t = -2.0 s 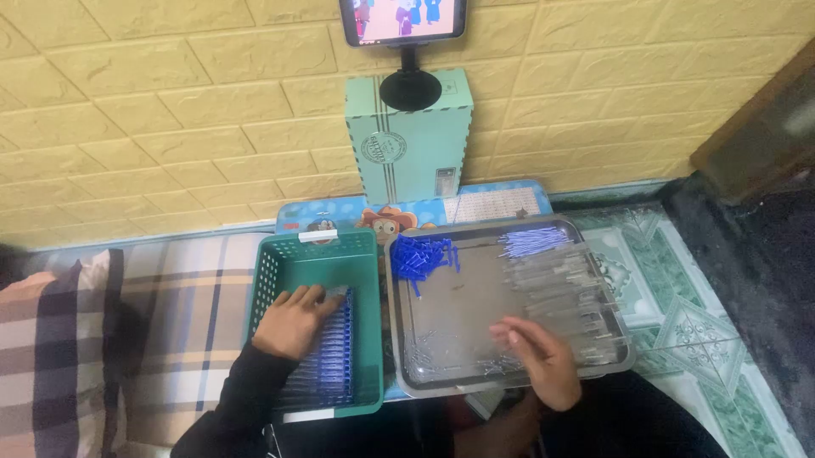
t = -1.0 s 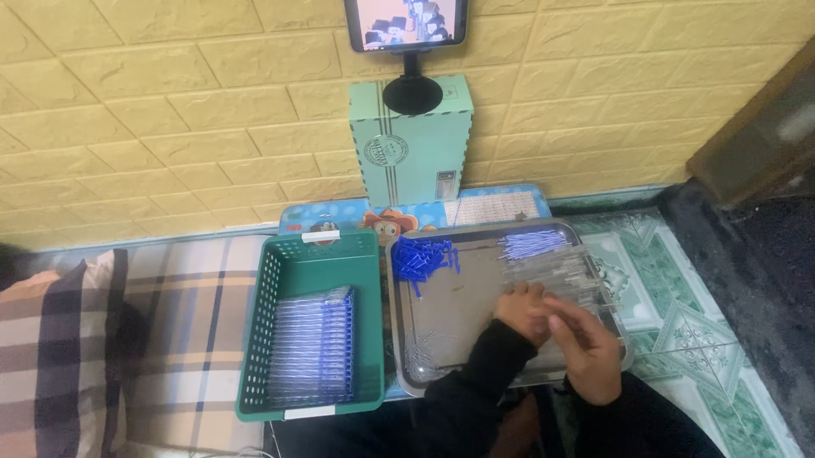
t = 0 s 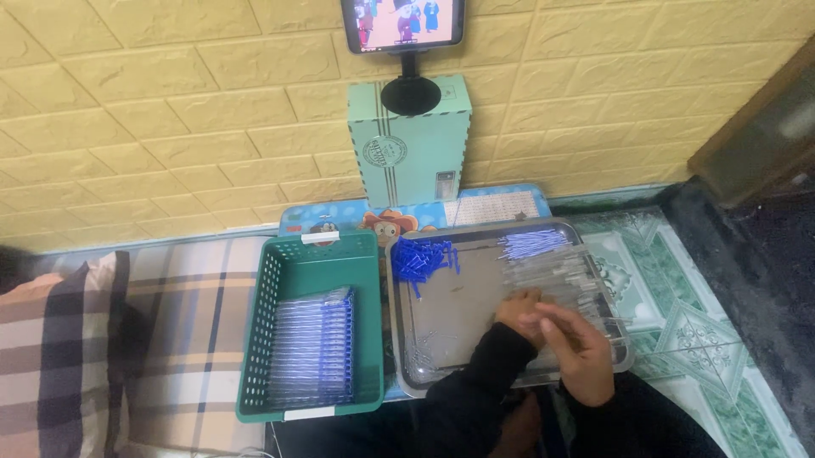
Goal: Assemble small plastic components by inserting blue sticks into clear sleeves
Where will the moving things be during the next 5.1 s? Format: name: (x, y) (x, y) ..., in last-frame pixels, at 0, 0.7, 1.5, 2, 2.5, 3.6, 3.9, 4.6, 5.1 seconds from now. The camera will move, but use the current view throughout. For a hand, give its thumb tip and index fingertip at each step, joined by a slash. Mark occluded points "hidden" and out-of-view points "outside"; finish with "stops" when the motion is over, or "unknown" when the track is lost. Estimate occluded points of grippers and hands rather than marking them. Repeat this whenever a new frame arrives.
left hand: (549, 319)/(545, 309) (561, 326)/(561, 313) (388, 354)/(387, 345) (392, 347)/(403, 321) (403, 343)/(405, 319) (414, 352)/(420, 335) stops
right hand: (543, 329)/(537, 309) (541, 332)/(535, 313) (464, 372)/(452, 346) (453, 378)/(440, 363) (442, 381)/(438, 371) (440, 369)/(440, 364) (448, 336)/(440, 327) (446, 339)/(441, 328) (444, 342)/(433, 312)

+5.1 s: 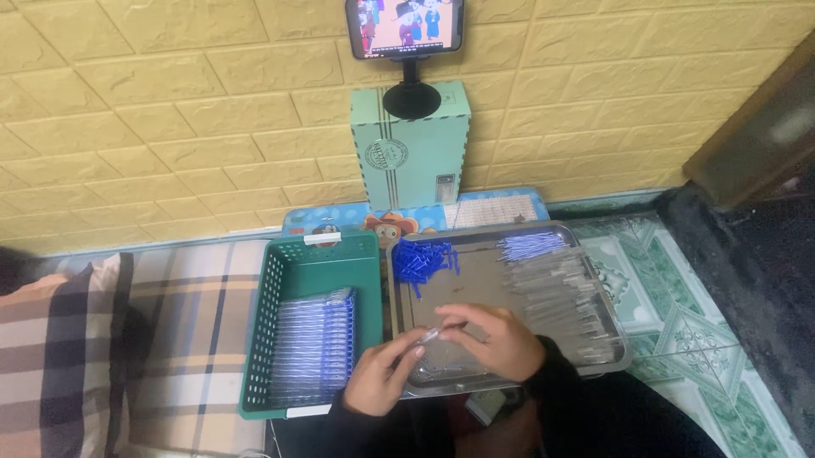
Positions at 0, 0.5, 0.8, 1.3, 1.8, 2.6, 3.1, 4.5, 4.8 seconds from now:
right hand: (449, 340)/(438, 310) (503, 252)/(497, 237) (518, 243)/(515, 241) (516, 250)/(509, 245) (519, 247)/(511, 243) (515, 253)/(512, 245) (512, 241)/(509, 242) (462, 339)/(452, 332) (460, 341)/(446, 336)

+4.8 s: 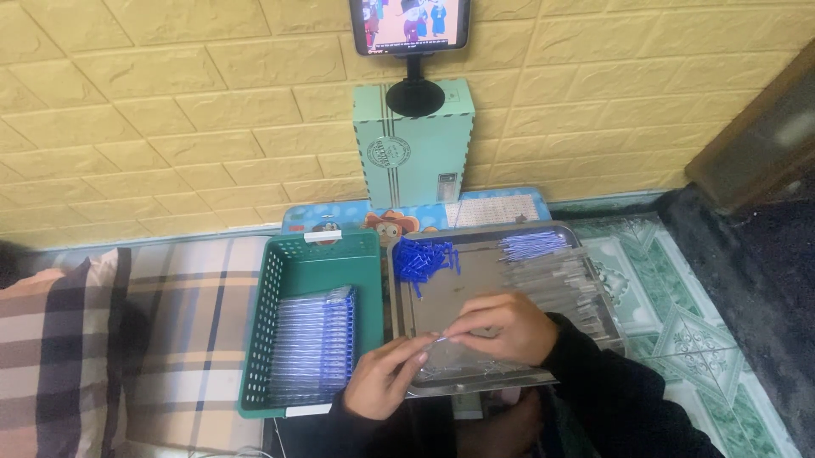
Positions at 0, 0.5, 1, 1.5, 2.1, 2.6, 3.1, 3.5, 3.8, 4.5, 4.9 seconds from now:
clear plastic pen barrel: (422, 347) (422, 349) (422, 347) (421, 346) (421, 346) (419, 347) (418, 347) (410, 349) (409, 355) stops
thin blue-and-white pen refill: (446, 336) (446, 336) (429, 343) (428, 342) (428, 343) (427, 343) (426, 342) (416, 344) hidden hidden hidden
blue plastic pen top: hidden hidden hidden hidden hidden hidden (443, 264) (443, 262) (450, 262) (435, 332) (430, 337)
left hand: (424, 358)/(434, 340) (425, 361)/(435, 342) (422, 358)/(430, 333) (421, 358)/(428, 337) (421, 359)/(429, 339) (420, 359)/(429, 339) (419, 359)/(426, 337) (411, 360)/(423, 340) (417, 358)/(423, 353) (414, 359)/(411, 345) (415, 362)/(414, 348)
right hand: (462, 342)/(448, 336) (451, 342)/(430, 324) (452, 302)/(441, 280) (454, 278)/(443, 261) (455, 268)/(453, 260) (452, 279)/(458, 275) (447, 273)/(444, 270) (447, 264)/(441, 263) (459, 270)/(450, 267) (459, 334)/(448, 327) (455, 338)/(443, 331)

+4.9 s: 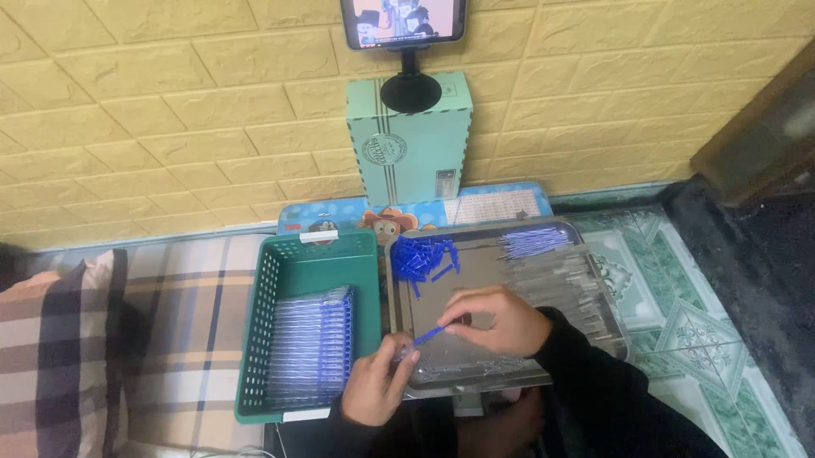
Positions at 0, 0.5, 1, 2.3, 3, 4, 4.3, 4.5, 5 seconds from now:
clear plastic pen barrel: (402, 352) (402, 353) (402, 355) (396, 358) (304, 340) (316, 301) stops
blue plastic pen top: (428, 335) (429, 338) (416, 348) (415, 350) (329, 336) (337, 298) stops
left hand: (413, 359)/(412, 345) (414, 356)/(414, 346) (418, 361)/(416, 344) (401, 368)/(397, 350) (293, 367)/(299, 337) (306, 315)/(312, 313) stops
right hand: (454, 335)/(441, 329) (454, 339)/(441, 331) (435, 351)/(423, 343) (437, 357)/(425, 344) (485, 336)/(469, 312) (554, 320)/(545, 304) stops

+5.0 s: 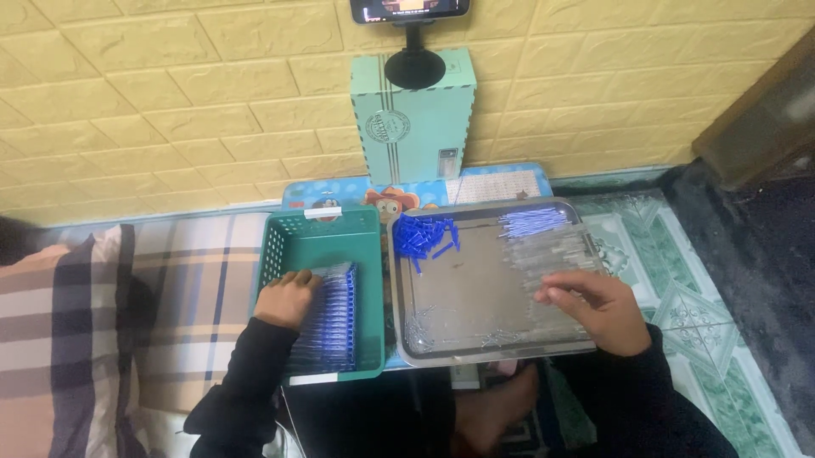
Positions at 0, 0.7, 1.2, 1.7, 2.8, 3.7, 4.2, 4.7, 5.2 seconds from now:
left hand: (306, 289)/(312, 288) (304, 287)/(312, 284) (372, 291)/(373, 275) (545, 272)/(548, 263) (553, 277)/(548, 274) (423, 307)/(428, 298) (431, 309)/(437, 297) stops
right hand: (552, 296)/(544, 280) (557, 298)/(549, 285) (583, 286)/(575, 272) (623, 278)/(616, 266) (616, 285)/(609, 275) (486, 346)/(478, 329) (472, 352)/(465, 336) (484, 347)/(472, 337) (489, 343)/(480, 338)

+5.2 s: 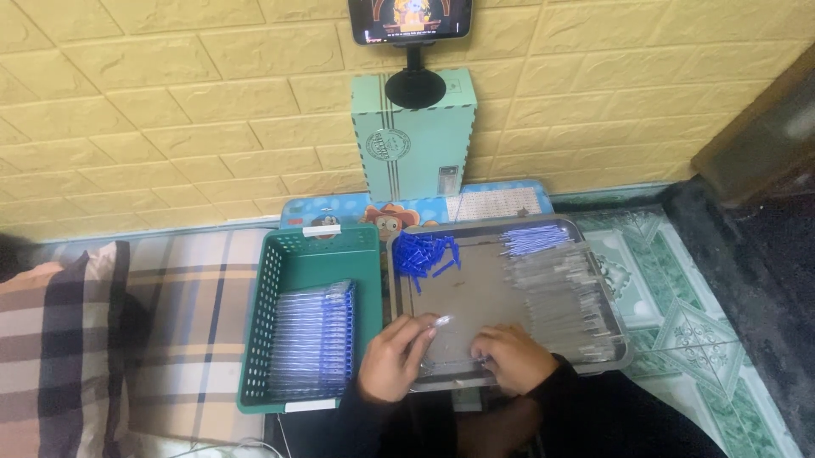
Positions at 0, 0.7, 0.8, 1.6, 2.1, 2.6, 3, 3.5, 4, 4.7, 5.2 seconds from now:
small metal spring: hidden hidden hidden (479, 315) (458, 317) (454, 320) (457, 320) hidden hidden hidden hidden
left hand: (431, 336)/(437, 322) (433, 339)/(439, 325) (433, 339)/(438, 325) (437, 347)/(446, 332) (440, 349)/(446, 337) (438, 348)/(442, 334) (434, 346)/(438, 331) (429, 344)/(434, 329) (431, 341)/(436, 325) (435, 338)/(444, 320) (435, 341)/(446, 319)
right hand: (490, 365)/(481, 360) (485, 363)/(480, 361) (486, 361)/(479, 360) (482, 324)/(482, 314) (469, 324)/(483, 314) (463, 325)/(473, 317) (468, 328)/(478, 318) (471, 328)/(473, 306) (524, 245)/(519, 229) (527, 239)/(521, 231) (526, 237)/(522, 234)

